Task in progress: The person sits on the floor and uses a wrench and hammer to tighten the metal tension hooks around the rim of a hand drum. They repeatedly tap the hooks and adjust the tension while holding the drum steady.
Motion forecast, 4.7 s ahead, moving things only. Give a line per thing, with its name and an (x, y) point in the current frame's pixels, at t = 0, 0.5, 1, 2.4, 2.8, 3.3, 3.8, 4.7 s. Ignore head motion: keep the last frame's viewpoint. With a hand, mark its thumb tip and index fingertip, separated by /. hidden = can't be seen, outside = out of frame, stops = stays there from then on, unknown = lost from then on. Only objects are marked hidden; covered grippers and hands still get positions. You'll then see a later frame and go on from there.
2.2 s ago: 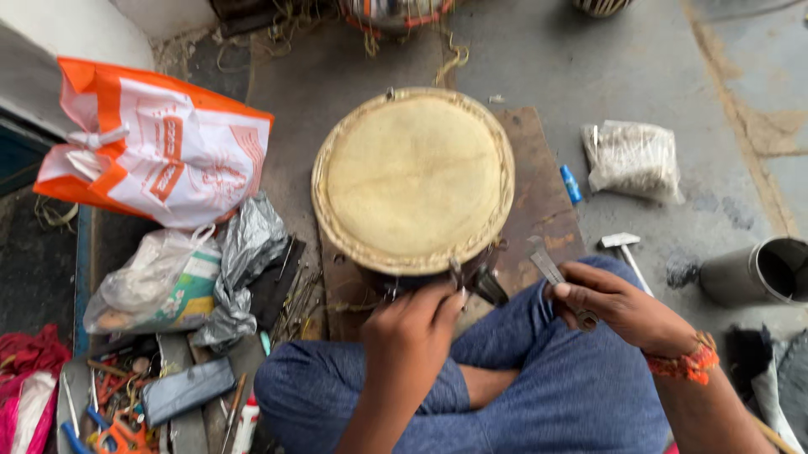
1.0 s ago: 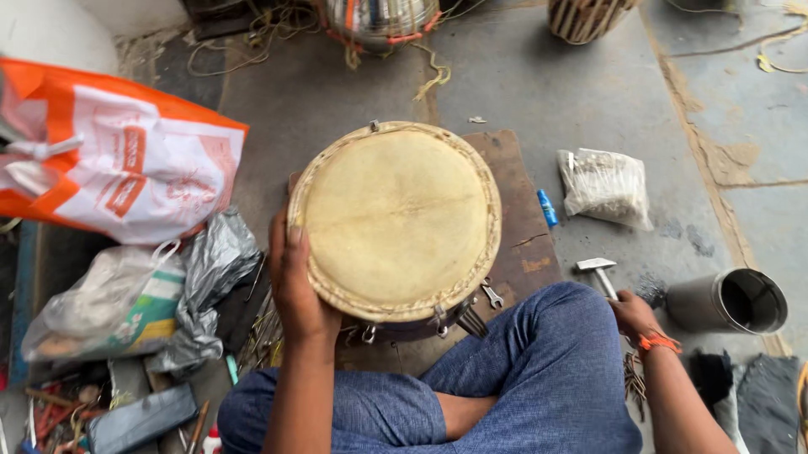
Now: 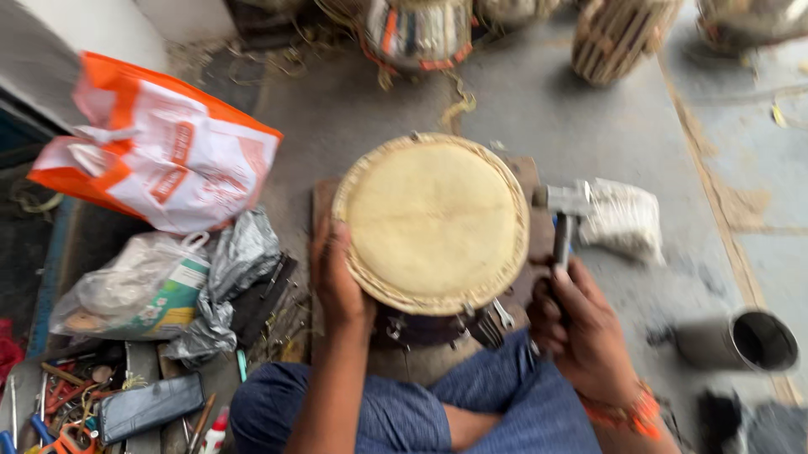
dark hand drum with cream skin head: (429, 236) (427, 254) (372, 211) (473, 224) (463, 221) (411, 200) stops
small steel hammer: (562, 236) (629, 235) (629, 331) hidden hidden hidden (616, 318) (616, 318)
metal tension hook: hidden hidden hidden hidden hidden (329, 325) (406, 356) (429, 373)
left hand: (339, 224)/(350, 190) (338, 266)/(330, 219) (384, 274)/(323, 212) (283, 324)/(285, 319) (305, 338)/(301, 333) (317, 308)/(314, 308) (416, 359)/(413, 354) (449, 377)/(436, 377)
right hand: (560, 276)/(537, 268) (637, 262)/(620, 269) (622, 337)/(616, 341) (496, 321)/(498, 321) (493, 322)/(491, 314) (420, 376)/(410, 349) (428, 410)/(446, 384) (443, 426)/(437, 395)

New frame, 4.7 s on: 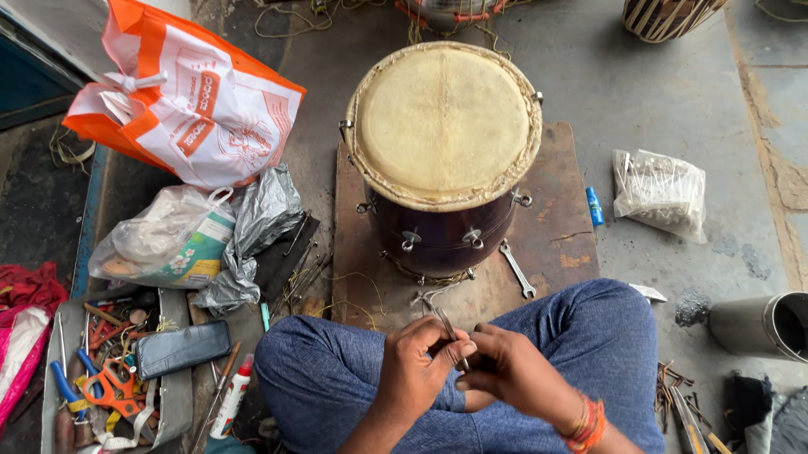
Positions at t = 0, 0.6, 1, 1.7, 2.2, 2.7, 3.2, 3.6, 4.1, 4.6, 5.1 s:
metal tension hook: (451, 334) (457, 335) (454, 334) (448, 329) (471, 321) (521, 234) (512, 214) (501, 220) (493, 220) (486, 226) (480, 237)
left hand: (471, 339)/(458, 339) (476, 340)/(463, 342) (477, 338)/(462, 339) (473, 340)/(461, 341) (474, 340)/(460, 334) (393, 161)/(344, 134) (376, 159)/(351, 112) (373, 162)/(352, 114) (371, 168)/(340, 129) (496, 236)/(470, 244) (494, 239)/(481, 234)
right hand: (461, 385)/(457, 357) (464, 384)/(470, 360) (464, 384)/(468, 357) (463, 390)/(461, 365) (480, 346)/(477, 335) (532, 237)/(537, 226) (508, 221)/(522, 209) (498, 229)/(511, 215) (489, 233)/(503, 219) (489, 238)/(496, 226) (543, 233)/(542, 222)

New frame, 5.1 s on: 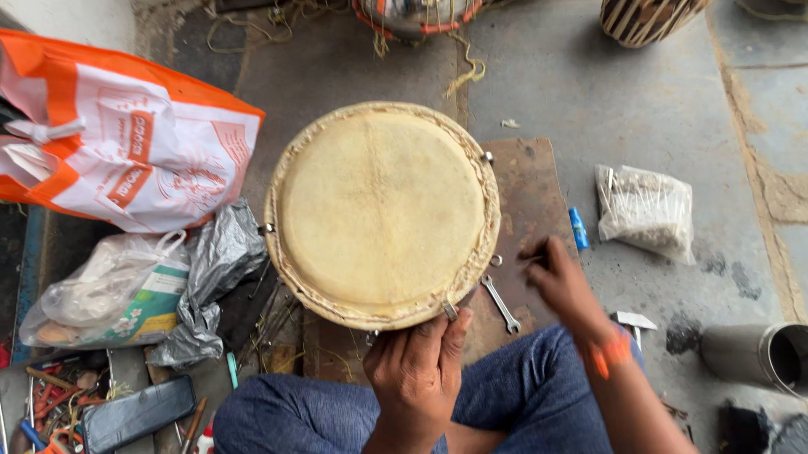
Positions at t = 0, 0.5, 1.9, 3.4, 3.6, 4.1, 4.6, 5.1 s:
small steel hammer: (636, 332) (636, 332) (646, 280) (632, 321) stops
metal tension hook: (448, 310) (428, 306) (460, 277) (442, 293) (447, 287) (444, 284) (452, 277) (458, 272)
left hand: (464, 312)/(450, 306) (449, 311)/(436, 305) (474, 290)/(460, 285) (461, 300)/(445, 303) (462, 298)/(448, 300) (462, 296)/(448, 297) (466, 289)/(452, 289) (470, 287)/(455, 278)
right hand: (523, 269)/(522, 257) (506, 279)/(512, 255) (635, 335)/(625, 316) (515, 274)/(514, 267) (496, 301)/(497, 288) (447, 317)/(462, 292) (462, 313)/(473, 289) (455, 311)/(478, 281)

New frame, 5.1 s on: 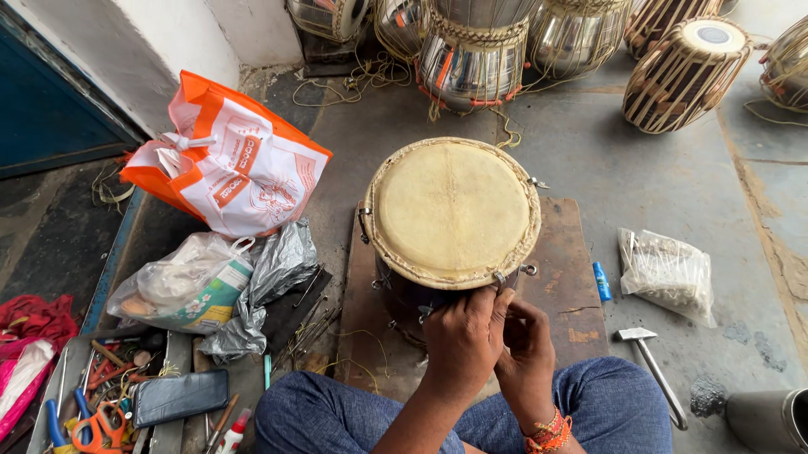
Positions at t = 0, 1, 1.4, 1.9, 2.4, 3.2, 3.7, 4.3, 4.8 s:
right hand: (488, 330)/(511, 304) (541, 304)/(549, 299) (514, 326)/(527, 302) (559, 281)/(567, 280) (574, 279)/(584, 283) (495, 332)/(505, 312) (500, 329)/(504, 315) (498, 323)/(507, 310) (497, 321)/(500, 307)

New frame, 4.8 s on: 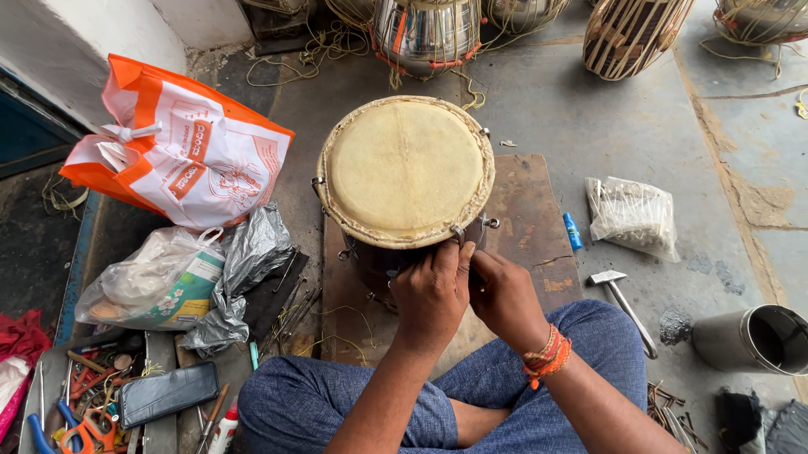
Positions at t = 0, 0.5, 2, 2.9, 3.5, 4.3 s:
dark hand drum with cream skin head: (405, 190) (406, 191) (439, 201) (447, 203) (447, 203) (448, 213)
metal tension hook: (458, 236) (458, 236) (465, 251) stops
left hand: (471, 244)/(459, 249) (471, 245)/(459, 246) (292, 334)/(281, 329) (303, 318)/(304, 317) (315, 301)/(310, 298) (319, 310)/(308, 304)
right hand: (468, 279)/(470, 265) (469, 274)/(468, 263) (475, 279)/(508, 210) (490, 287)/(528, 224) (491, 285)/(528, 225) (488, 281)/(524, 226)

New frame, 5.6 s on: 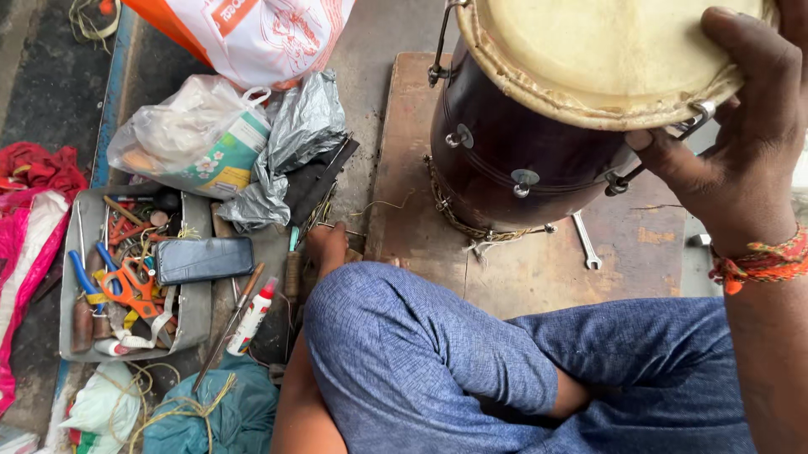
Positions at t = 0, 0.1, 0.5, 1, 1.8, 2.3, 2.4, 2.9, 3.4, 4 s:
dark hand drum with cream skin head: (568, 88) (575, 83) (568, 86) (592, 79) (576, 56) stops
metal tension hook: (341, 230) (342, 228) hidden hidden (389, 239) (515, 311) (512, 310) (506, 301) (512, 291) (483, 273)
thin yellow string: (383, 206) (383, 206) (383, 206) (373, 221) (430, 191) hidden hidden hidden hidden hidden
left hand: (346, 216)/(343, 232) (345, 215)/(347, 231) (346, 232)/(348, 227) (336, 252)/(334, 251) (348, 241)/(342, 229) unknown
right hand: (621, 131)/(717, 29) (623, 137)/(720, 37) (607, 163)/(687, 74) (616, 177)/(689, 91) (411, 268)/(416, 230) (542, 325)/(528, 334) (538, 323)/(525, 331) (522, 324)/(507, 324) (524, 349)/(514, 321) (545, 388)/(547, 342)

